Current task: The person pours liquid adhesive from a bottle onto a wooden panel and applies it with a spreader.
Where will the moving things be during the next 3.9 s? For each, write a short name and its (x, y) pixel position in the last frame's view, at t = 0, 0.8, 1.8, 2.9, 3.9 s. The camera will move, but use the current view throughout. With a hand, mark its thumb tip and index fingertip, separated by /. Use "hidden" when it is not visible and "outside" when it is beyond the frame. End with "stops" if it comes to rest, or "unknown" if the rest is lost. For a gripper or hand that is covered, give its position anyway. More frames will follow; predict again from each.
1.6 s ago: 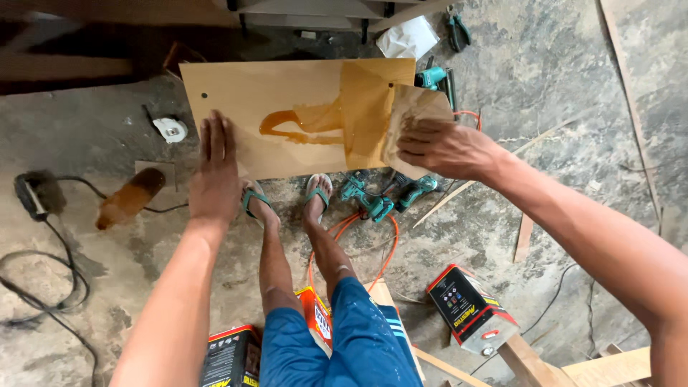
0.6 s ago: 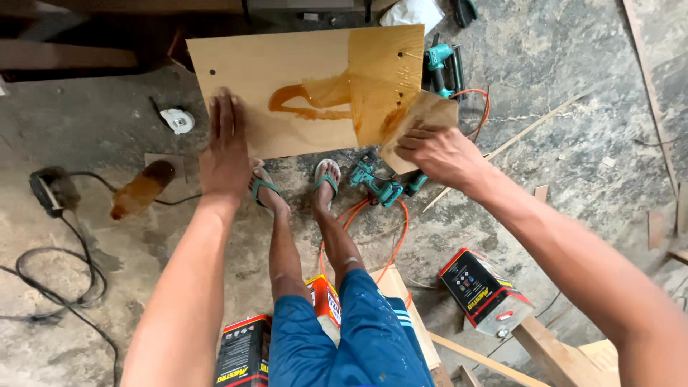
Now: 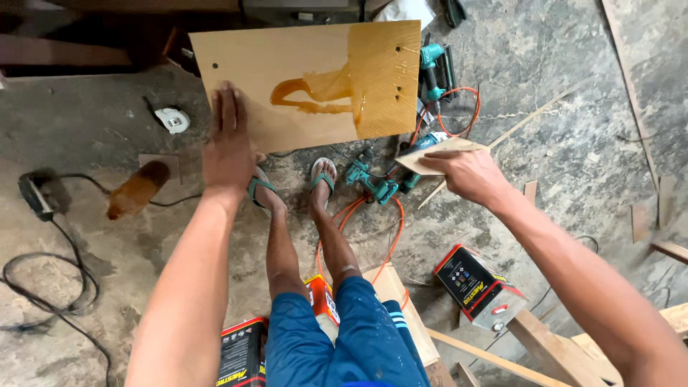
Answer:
flat glue-stained spreader: (439, 155) (344, 59) (355, 106) (300, 59) (313, 112)
left hand: (260, 154)/(237, 91) (251, 148)/(234, 89) (253, 152)/(235, 90) (248, 146)/(232, 89) (239, 152)/(230, 91)
right hand: (444, 167)/(422, 166) (346, 76)/(320, 51) (367, 132)/(332, 105) (301, 78)/(273, 51) (314, 140)/(288, 114)

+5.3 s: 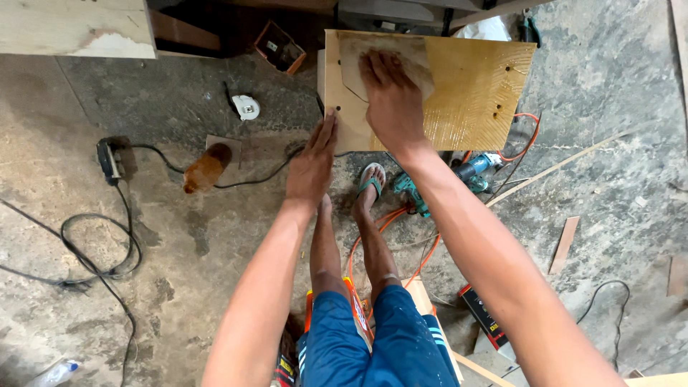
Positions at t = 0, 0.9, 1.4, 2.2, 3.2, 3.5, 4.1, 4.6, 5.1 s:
flat glue-stained spreader: (385, 66) (381, 149) (392, 98) (365, 46) (386, 68) (343, 86) (357, 114) (352, 107) (298, 180)
left hand: (317, 156)/(335, 117) (321, 136)/(326, 126) (325, 135)/(325, 129) (323, 137)/(330, 134) (323, 143)/(324, 136) (327, 151)/(328, 143) (327, 151)/(329, 144) (325, 161)/(326, 152) (280, 324)/(281, 318)
right hand: (386, 92)/(363, 58) (394, 172)/(372, 150) (392, 117)/(374, 88) (369, 62)/(363, 55) (396, 88)/(391, 63) (355, 121)/(345, 96) (375, 132)/(366, 123) (370, 133)/(354, 111) (323, 197)/(318, 199)

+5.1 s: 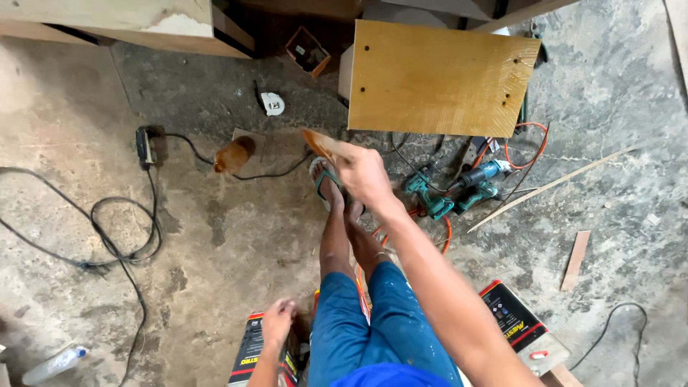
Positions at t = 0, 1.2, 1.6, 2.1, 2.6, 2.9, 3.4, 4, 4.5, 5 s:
flat glue-stained spreader: (325, 145) outside outside (139, 13) (140, 30) (160, 39) (115, 14) (170, 38) (145, 47) (138, 63)
drawer with narrow pale wooden front panel: (107, 13) (107, 13) outside (98, 22) (79, 35) (89, 36) (84, 45) (96, 50) (105, 51) (107, 51)
left hand: (293, 302)/(294, 299) (70, 74)/(91, 83) outside/(74, 18) (66, 48)/(77, 57) (36, 52)/(51, 61) (37, 50)/(51, 69) (42, 61)/(56, 74) (51, 62)/(55, 67) (56, 65)/(58, 71) (56, 65)/(54, 69)
right hand: (346, 161)/(341, 165) outside (182, 6)/outside (142, 32)/(131, 31) (147, 53)/(133, 50) (169, 56)/(155, 58) (126, 40)/(128, 45) (190, 58)/(169, 63) (164, 68)/(139, 73) (159, 77)/(125, 79)

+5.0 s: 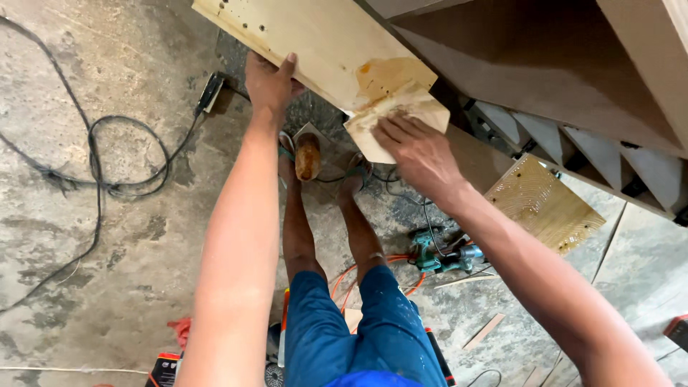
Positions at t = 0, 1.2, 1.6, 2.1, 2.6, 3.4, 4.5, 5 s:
flat glue-stained spreader: (396, 123) (401, 91) (389, 76) (389, 69) (399, 67) (392, 70) (369, 77) (367, 36)
drawer with narrow pale wooden front panel: (316, 47) (323, 37) (318, 49) (322, 31) (325, 26) (329, 27) (326, 32) (327, 22)
left hand: (290, 55)/(274, 48) (291, 62)/(273, 59) (290, 72)/(277, 73) (293, 55)/(285, 52) (293, 51)/(287, 50) (296, 52)/(289, 53) (295, 52)/(280, 50) (295, 49)/(293, 51)
right hand: (405, 145)/(373, 128) (392, 121)/(389, 84) (372, 105)/(377, 59) (379, 97)/(380, 53) (385, 88)/(390, 52) (378, 86)/(381, 54) (359, 110)/(353, 66) (354, 58)/(354, 18)

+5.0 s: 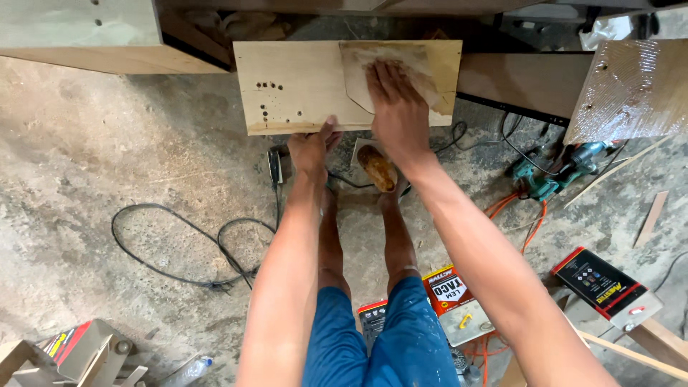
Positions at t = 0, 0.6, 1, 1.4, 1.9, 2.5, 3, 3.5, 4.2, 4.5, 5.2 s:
flat glue-stained spreader: (387, 75) (387, 73) (384, 119) (359, 100) (344, 70) (342, 72) (350, 173) (292, 85) (345, 128) (436, 131) (488, 80)
drawer with narrow pale wooden front panel: (348, 87) (348, 87) (345, 84) (347, 80) (347, 80) (345, 80) (350, 81) (348, 81) (349, 85) (344, 86) (370, 65)
left hand: (334, 119)/(331, 120) (315, 115)/(313, 120) (257, 106)/(250, 118) (259, 106)/(251, 117) (260, 108)/(249, 121) (259, 108)/(247, 121) (258, 107)/(251, 122) (257, 107)/(251, 122) (266, 107)/(249, 101) (265, 106)/(244, 93) (296, 91)/(271, 65)
right hand: (386, 98)/(369, 70) (393, 97)/(368, 62) (388, 140)/(365, 118) (367, 130)/(341, 106) (349, 88)/(327, 65) (348, 87)/(324, 61) (357, 186)/(339, 172) (285, 98)/(270, 82) (342, 141)/(327, 126) (437, 121)/(438, 118) (511, 76)/(504, 70)

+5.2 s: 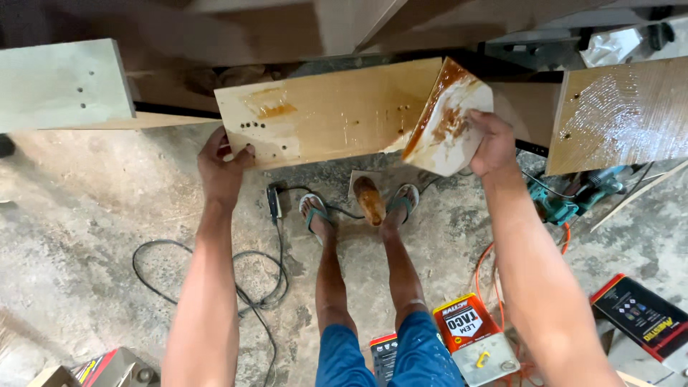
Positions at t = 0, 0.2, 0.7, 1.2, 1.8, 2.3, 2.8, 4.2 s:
flat glue-stained spreader: (448, 119) (462, 87) (473, 73) (493, 222) (481, 252) (464, 252) (429, 283) (423, 286)
plastic bottle of amber adhesive: (368, 200) (368, 200) (368, 200) (368, 200) (374, 208) (368, 199) (273, 210) (197, 139)
drawer with narrow pale wooden front panel: (333, 113) (342, 90) (342, 70) (346, 88) stops
left hand: (253, 148)/(231, 126) (264, 125)/(238, 104) (261, 105)/(250, 80) (286, 189)/(280, 179) (376, 229)/(372, 194) (376, 211)/(366, 187) (293, 235)/(269, 194) (267, 143)/(239, 102)
right hand: (469, 115)/(463, 108) (489, 86)/(481, 79) (503, 67)/(495, 60) (515, 225)/(507, 208) (492, 251)/(489, 238) (479, 254)/(475, 241) (446, 284)/(443, 270) (440, 285)/(433, 274)

